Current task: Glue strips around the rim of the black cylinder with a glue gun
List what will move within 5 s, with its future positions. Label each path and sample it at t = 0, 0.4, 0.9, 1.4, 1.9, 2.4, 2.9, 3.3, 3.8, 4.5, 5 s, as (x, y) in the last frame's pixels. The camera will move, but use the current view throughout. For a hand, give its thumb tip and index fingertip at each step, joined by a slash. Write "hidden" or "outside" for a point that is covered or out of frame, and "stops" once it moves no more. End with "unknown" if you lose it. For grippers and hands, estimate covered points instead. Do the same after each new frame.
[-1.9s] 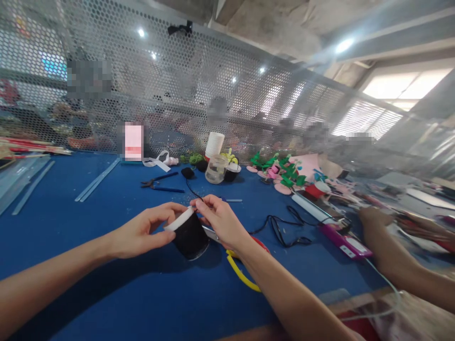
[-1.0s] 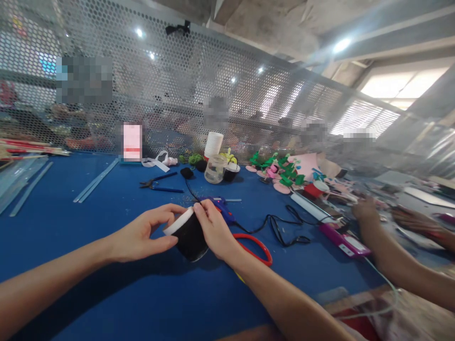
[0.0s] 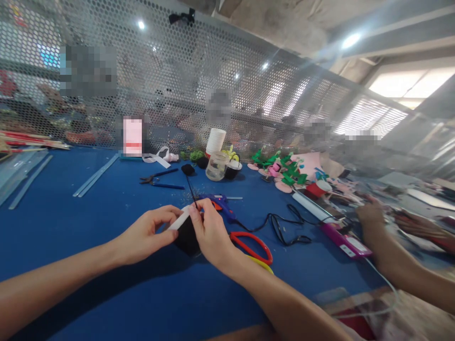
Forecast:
blue hot glue gun: (221, 203) (221, 203) (221, 203) (221, 203) (221, 203) (221, 203) (221, 203) (221, 203) (216, 201) (222, 186) (211, 201)
small ball of black yarn: (188, 170) (188, 170) (188, 170) (188, 170) (188, 170) (188, 170) (182, 172) (181, 160) (187, 161) stops
left hand: (179, 231)/(180, 240) (179, 231)/(179, 237) (183, 231)/(183, 233) (182, 231)/(178, 236) (185, 233)/(180, 235) (183, 225)/(175, 234) (183, 235)/(173, 241) (180, 231)/(171, 237) (184, 223)/(175, 231) (175, 225)/(170, 235) (179, 231)/(176, 239)
right hand: (193, 207)/(193, 212) (192, 207)/(192, 213) (186, 213)/(188, 218) (192, 205)/(191, 212) (189, 210)/(187, 213) (184, 208)/(184, 209) (177, 163)/(178, 161) (183, 160)/(180, 159) (221, 208)/(221, 208) (217, 204)/(222, 205) (200, 216)/(192, 206)

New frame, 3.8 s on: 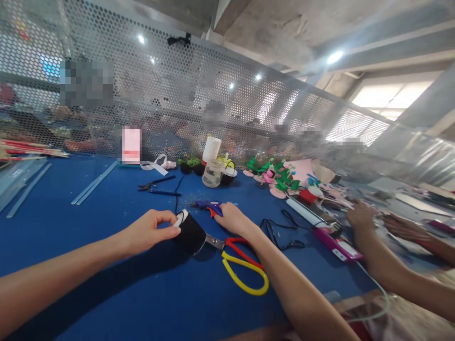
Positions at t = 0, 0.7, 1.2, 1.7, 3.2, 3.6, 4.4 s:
black yarn-wrapped cylinder with white rim: (190, 232) (182, 235) (185, 240) (186, 239) (181, 230) stops
blue hot glue gun: (213, 207) (217, 193) (208, 207) (210, 203) (209, 229) (208, 230) (213, 225)
left hand: (181, 229)/(173, 237) (173, 231)/(168, 241) (177, 237)/(173, 245) (177, 235)/(174, 243) (171, 225)/(169, 235) stops
right hand: (218, 215)/(218, 215) (214, 210)/(218, 211) (197, 222)/(190, 212) (197, 219)/(191, 208) (203, 238)/(208, 247) (203, 237)/(204, 246) (205, 237)/(212, 248)

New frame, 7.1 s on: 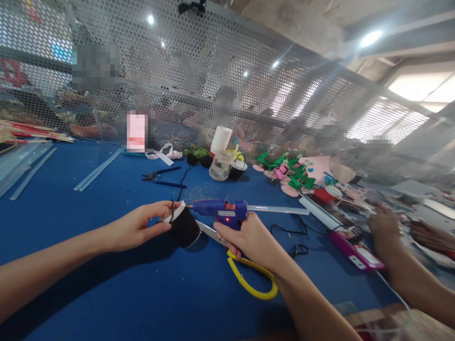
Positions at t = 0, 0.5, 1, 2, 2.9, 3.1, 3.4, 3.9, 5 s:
blue hot glue gun: (224, 212) (223, 215) (222, 219) (212, 230) (219, 211) (220, 207) (226, 193) (211, 197) (217, 201)
right hand: (214, 223)/(222, 239) (213, 227)/(222, 241) (212, 232)/(222, 244) (206, 238)/(213, 250) (213, 221)/(221, 236) (213, 218)/(218, 231) (220, 200)/(223, 205) (214, 196)/(218, 205) (197, 203)/(197, 206)

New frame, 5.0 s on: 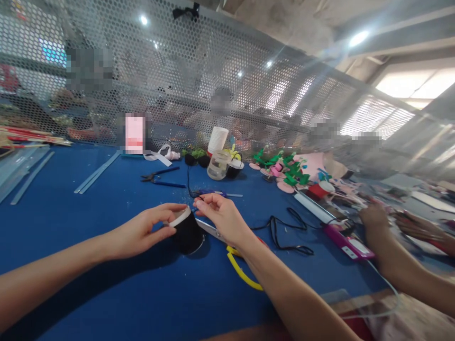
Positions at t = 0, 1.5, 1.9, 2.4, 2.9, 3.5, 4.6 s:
black yarn-wrapped cylinder with white rim: (187, 231) (184, 232) (182, 233) (181, 235) (179, 238) (182, 232) (188, 228)
left hand: (175, 226)/(176, 234) (179, 239)/(176, 237) (181, 237)/(183, 230) (179, 235)/(172, 237) (179, 230)/(175, 234) stops
right hand: (197, 201)/(197, 205) (192, 205)/(195, 214) (189, 207)/(191, 216) (187, 213)/(189, 219) (184, 216)/(186, 223) (183, 217)/(186, 225) unknown

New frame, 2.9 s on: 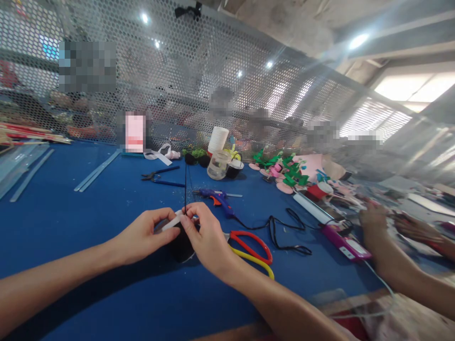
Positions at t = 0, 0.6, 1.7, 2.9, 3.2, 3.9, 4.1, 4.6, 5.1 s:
black yarn-wrapped cylinder with white rim: (179, 237) (182, 231) (188, 227) (183, 217) stops
blue hot glue gun: (217, 198) (217, 198) hidden (214, 215) (214, 215) (215, 215) (213, 216) (215, 215) (217, 211)
left hand: (179, 228)/(176, 233) (179, 228)/(180, 231) (178, 227)/(170, 235) (174, 216)/(167, 224) stops

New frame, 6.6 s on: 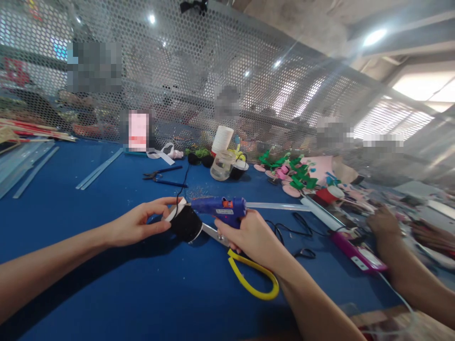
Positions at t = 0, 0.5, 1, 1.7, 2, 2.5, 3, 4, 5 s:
left hand: (175, 223)/(166, 229) (173, 223)/(166, 229) (172, 224)/(165, 229) (172, 228)/(166, 232) (171, 227)/(166, 231) (172, 228)/(166, 233) (170, 226)/(165, 231) (168, 231)/(164, 236) (172, 226)/(163, 232)
right hand: (217, 222)/(222, 233) (216, 224)/(224, 236) (216, 224)/(224, 235) (217, 224)/(226, 236) (219, 221)/(224, 230) (216, 227)/(227, 237) (218, 218)/(224, 229) (189, 186)/(189, 206) (201, 189)/(200, 197)

